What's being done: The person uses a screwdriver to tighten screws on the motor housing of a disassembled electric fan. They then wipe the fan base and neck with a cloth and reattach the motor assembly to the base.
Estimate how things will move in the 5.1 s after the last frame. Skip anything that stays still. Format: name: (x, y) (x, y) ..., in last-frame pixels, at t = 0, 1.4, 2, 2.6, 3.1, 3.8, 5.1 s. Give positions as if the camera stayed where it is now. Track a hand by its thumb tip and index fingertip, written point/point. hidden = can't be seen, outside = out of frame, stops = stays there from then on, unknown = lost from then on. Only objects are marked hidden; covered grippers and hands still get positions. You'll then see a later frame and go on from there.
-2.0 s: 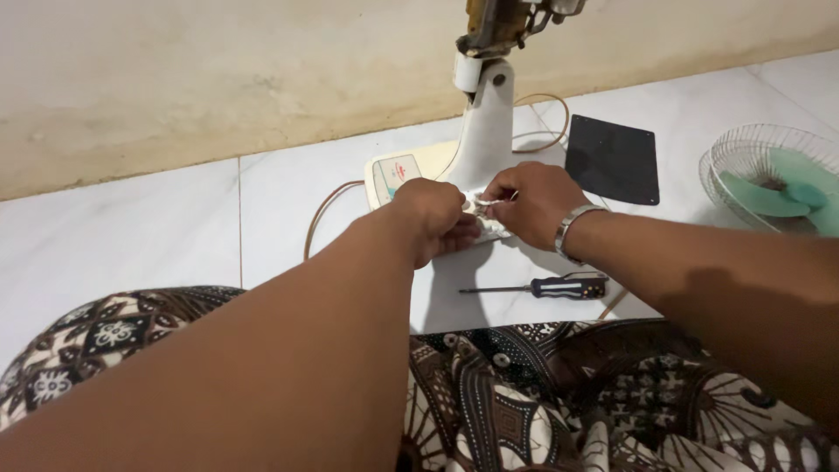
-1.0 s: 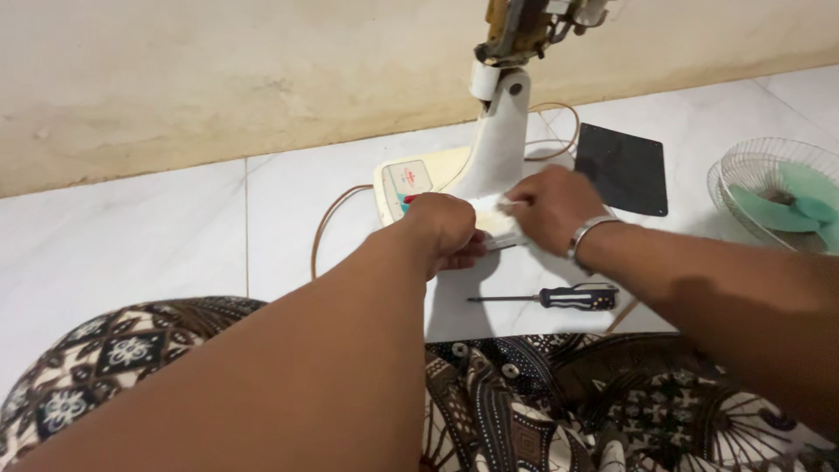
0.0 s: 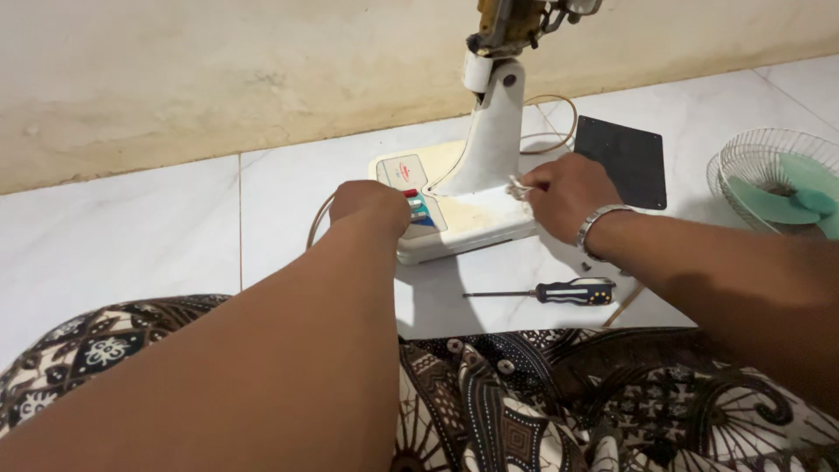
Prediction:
cream table fan body with exposed motor: (488, 153) (511, 168) (512, 166) (509, 168) (505, 167) (511, 166) (512, 162)
small white cloth: (519, 187) (493, 232) (490, 227) (486, 228) (484, 228) (506, 248) (526, 222)
left hand: (394, 207)/(382, 215) (452, 260)/(457, 259) (436, 247)/(436, 244) (440, 248)/(437, 249) (437, 248)/(433, 252) (438, 251)/(435, 249) (453, 235)/(442, 239)
right hand: (528, 193)/(518, 182) (514, 231)/(495, 224) (498, 235)/(497, 232) (501, 229)/(495, 230) (499, 228)/(492, 230) (513, 245)/(501, 250) (534, 217)/(528, 219)

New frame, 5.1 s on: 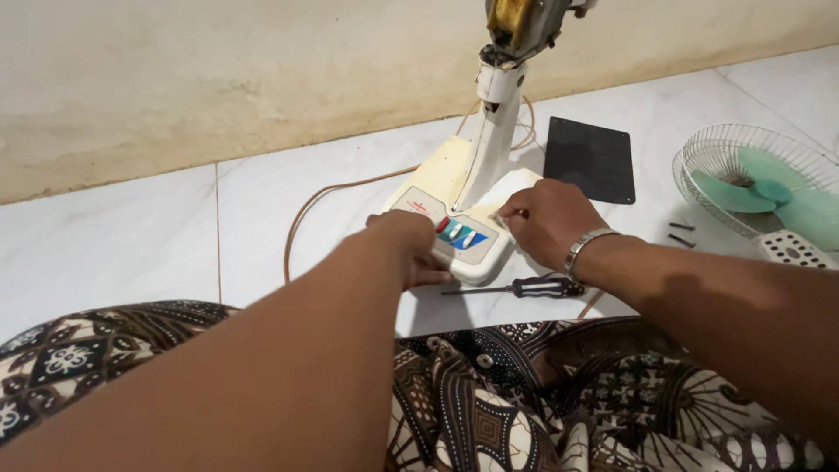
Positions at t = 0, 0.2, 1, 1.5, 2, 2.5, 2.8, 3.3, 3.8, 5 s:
cream table fan body with exposed motor: (486, 160) (488, 161) (493, 165) (453, 167) (443, 149) stops
small white cloth: (501, 219) (494, 237) (498, 248) (486, 233) (490, 191) (509, 208) (518, 211) (506, 232) (512, 233) (495, 235)
left hand: (431, 234)/(420, 238) (437, 230)/(396, 235) (410, 237)/(410, 242) (392, 246)/(390, 249) (409, 229)/(403, 235) (429, 239)/(426, 241) (423, 242)/(421, 246) (426, 249)/(423, 253) (422, 241)/(412, 226) (420, 246)/(412, 236)
right hand: (509, 214)/(503, 216) (505, 233)/(495, 237) (505, 248)/(501, 245) (489, 235)/(489, 231) (493, 192)/(492, 190) (511, 210)/(514, 210) (525, 212)/(523, 212) (510, 226)/(503, 229) (519, 226)/(515, 231) (501, 224)/(507, 233)

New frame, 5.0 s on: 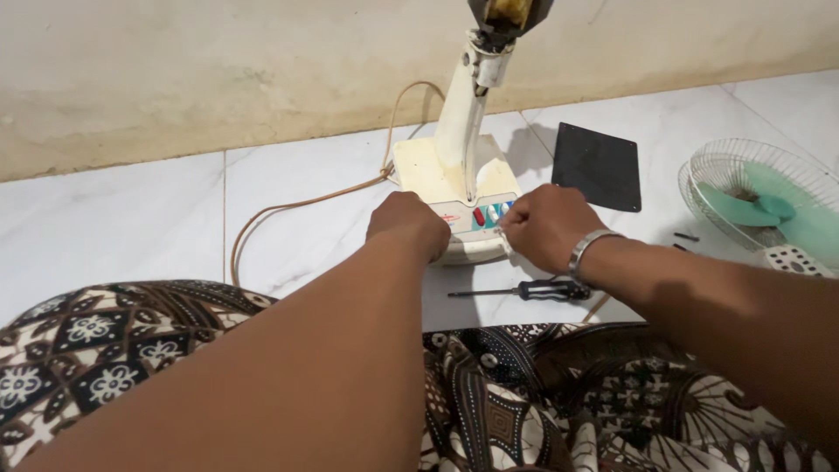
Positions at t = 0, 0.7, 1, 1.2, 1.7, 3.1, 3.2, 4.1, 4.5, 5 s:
small white cloth: (502, 235) (484, 222) (487, 228) (491, 235) (459, 242) (456, 244) (454, 247) (453, 215) (473, 239) (460, 238)
left hand: (426, 242)/(418, 233) (431, 234)/(426, 220) (445, 243)/(426, 204) (446, 244)/(424, 203) (422, 230)/(425, 209) (408, 211)/(401, 216) (409, 213)/(404, 218) (428, 218)/(420, 222) (427, 220)/(423, 224) (427, 225)/(428, 233)
right hand: (509, 224)/(513, 233) (490, 217)/(489, 220) (496, 229)/(492, 233) (503, 227)/(498, 229) (468, 239)/(467, 245) (467, 240)/(468, 246) (464, 242)/(459, 242) (467, 210)/(468, 211) (480, 236)/(481, 241) (469, 236)/(462, 242)

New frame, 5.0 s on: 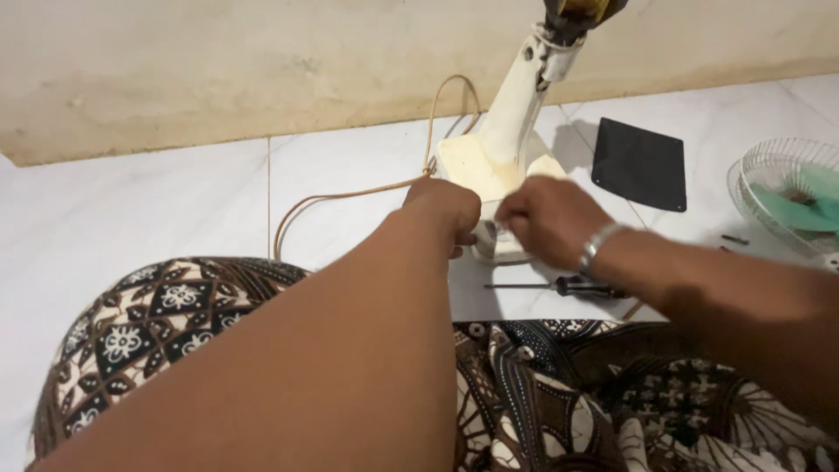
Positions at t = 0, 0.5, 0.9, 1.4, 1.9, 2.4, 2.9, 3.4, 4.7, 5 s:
small white cloth: (498, 227) (478, 222) (481, 217) (485, 226) (493, 225) (495, 216) (497, 213) (498, 211) (468, 205) (453, 188)
left hand: (465, 213)/(466, 222) (459, 202)/(463, 200) (469, 201)/(469, 198) (465, 238)/(460, 245) (479, 234)/(475, 243) (498, 265)/(489, 267) (498, 269)/(490, 258) (498, 260)/(476, 244) (493, 264)/(451, 226) (487, 270)/(446, 224)
right hand: (508, 225)/(500, 231) (488, 217)/(481, 222) (488, 207)/(482, 211) (499, 217)/(494, 227) (507, 213)/(507, 227) (505, 216)/(501, 221) (506, 226)/(501, 212) (510, 224)/(505, 217) (476, 211)/(475, 209) (460, 184)/(457, 183)

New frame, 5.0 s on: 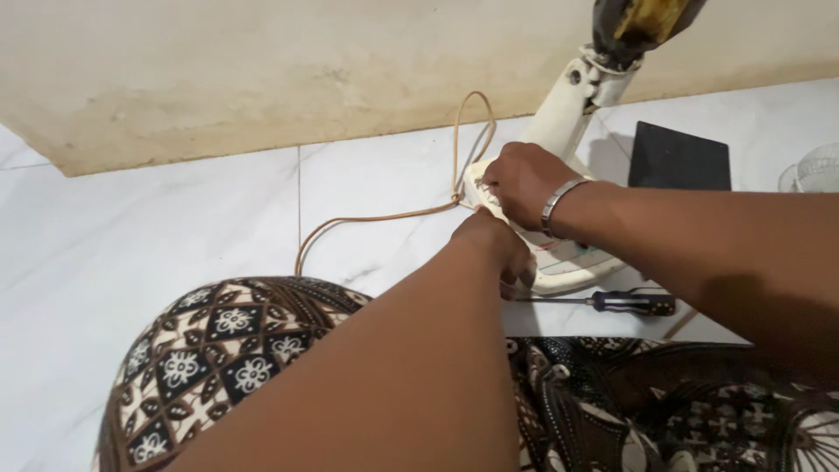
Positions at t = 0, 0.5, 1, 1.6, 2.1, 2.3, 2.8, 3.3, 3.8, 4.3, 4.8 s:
cream table fan body with exposed motor: (552, 142) (544, 158) (550, 147) (545, 163) (546, 136) (546, 147) (545, 159) (553, 160) (541, 161) (543, 160) (537, 168)
small white cloth: (485, 194) (518, 204) (511, 214) (504, 225) (459, 187) (476, 211) (515, 253) (535, 261) (616, 252) (597, 257) (610, 251)
left hand: (520, 279)/(477, 230) (503, 207)/(505, 215) (476, 184)/(499, 201) (474, 194)/(503, 207) (455, 192)/(484, 199) (449, 196)/(480, 201) (484, 200)/(498, 229) (515, 233)/(516, 243) (540, 267)/(500, 228) (544, 263)/(492, 218) (511, 260)/(471, 203)
right hand: (493, 189)/(489, 188) (531, 242)/(518, 237) (500, 223)/(498, 191) (520, 236)/(518, 231) (467, 187)/(465, 189) (484, 210)/(475, 208) (533, 275)/(529, 275) (554, 272)/(546, 267) (616, 258)/(612, 252) (601, 263)/(597, 255) (618, 253)/(614, 246)

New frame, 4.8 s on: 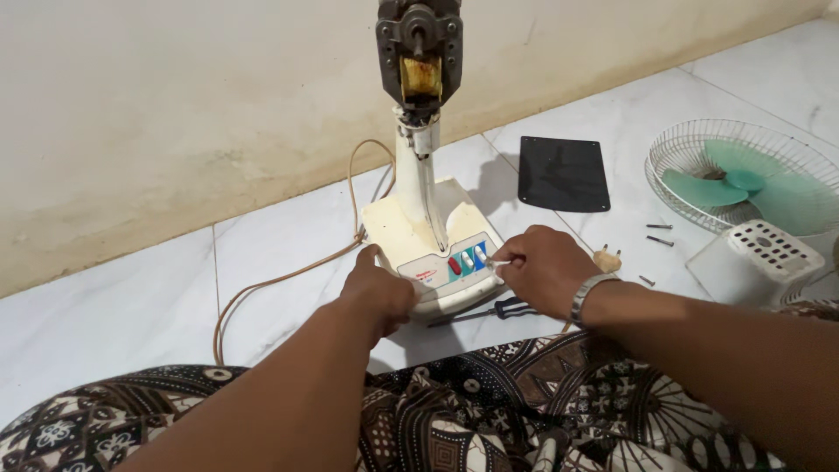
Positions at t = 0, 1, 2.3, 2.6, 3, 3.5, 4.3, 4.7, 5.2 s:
cream table fan body with exposed motor: (419, 205) (413, 201) (417, 215) (416, 209) (421, 208) (418, 204) (387, 209) (358, 224) (351, 224)
small white cloth: (497, 266) (494, 238) (438, 218) (437, 206) (436, 193) (431, 195) (394, 176) (369, 190) (358, 189)
left hand: (411, 294)/(372, 247) (406, 297)/(375, 248) (388, 303)/(368, 254) (404, 301)/(370, 257) (408, 226)/(401, 194) (402, 195)/(398, 157) (386, 180)/(374, 148) (359, 197)/(341, 165) (324, 188)/(352, 166)
right hand: (502, 267)/(501, 261) (495, 243)/(497, 241) (440, 210)/(438, 210) (440, 166)/(435, 158) (441, 182)/(438, 177) (434, 195)/(436, 197) (400, 159)/(397, 154) (377, 175)/(377, 172) (365, 182)/(361, 184)

